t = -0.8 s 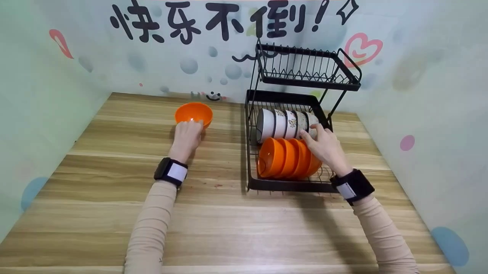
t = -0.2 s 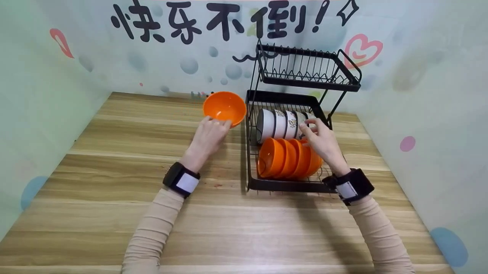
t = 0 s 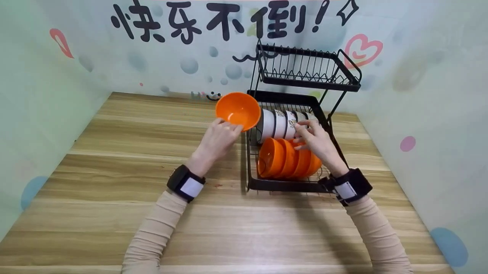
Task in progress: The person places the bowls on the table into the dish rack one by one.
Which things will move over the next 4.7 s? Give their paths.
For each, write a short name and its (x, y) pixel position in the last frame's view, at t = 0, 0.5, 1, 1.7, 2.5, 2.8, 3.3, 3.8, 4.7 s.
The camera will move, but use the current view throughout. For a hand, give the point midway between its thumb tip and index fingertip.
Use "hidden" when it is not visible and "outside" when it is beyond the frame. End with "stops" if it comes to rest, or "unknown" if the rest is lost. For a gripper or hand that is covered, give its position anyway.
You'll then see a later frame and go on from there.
orange plastic bowl: (238, 111) (265, 123) (277, 131) (298, 129) (339, 130) (339, 137) (328, 151) (320, 158) hidden
left hand: (234, 126) (256, 139) (268, 145) (271, 141) (250, 151) (251, 155) stops
right hand: (294, 119) (282, 123) (283, 121) (306, 117) (350, 110) (347, 115) (331, 129) (321, 134) unknown

